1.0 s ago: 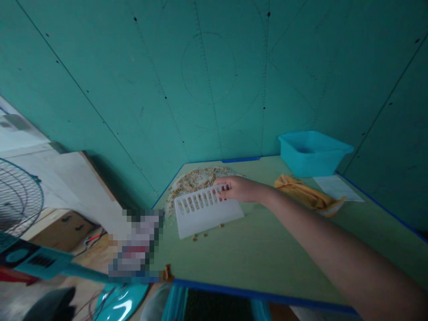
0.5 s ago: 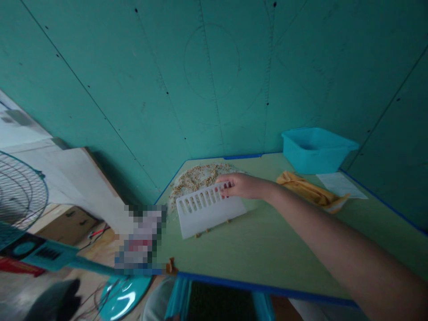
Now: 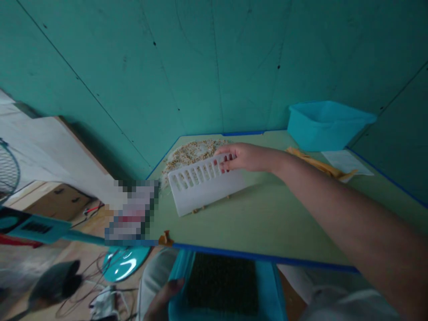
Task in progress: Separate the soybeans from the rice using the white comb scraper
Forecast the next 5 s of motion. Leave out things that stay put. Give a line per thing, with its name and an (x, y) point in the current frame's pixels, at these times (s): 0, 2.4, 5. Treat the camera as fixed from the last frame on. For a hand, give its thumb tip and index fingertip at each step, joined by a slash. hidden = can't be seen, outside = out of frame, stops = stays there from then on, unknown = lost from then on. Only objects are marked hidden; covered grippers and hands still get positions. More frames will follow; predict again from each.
white comb scraper: (207, 183) (222, 199) hidden
blue tub containing beans: (226, 287) (223, 276) (228, 282)
small group of soybeans: (204, 208) (218, 229) hidden
left hand: (183, 275)/(184, 270) (182, 267)/(182, 255) (184, 264)/(187, 244)
right hand: (221, 169)/(213, 166) (234, 186)/(237, 184) unknown

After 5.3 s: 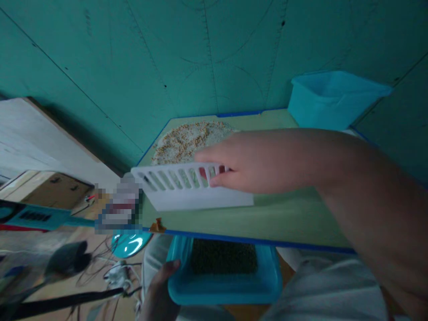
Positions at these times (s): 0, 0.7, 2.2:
white comb scraper: hidden (212, 159) (215, 198)
blue tub containing beans: (224, 270) (244, 280) (225, 274)
single soybean: hidden (189, 183) (212, 230)
left hand: (182, 260)/(189, 243) (198, 278)/(205, 258) (180, 265)/(185, 258)

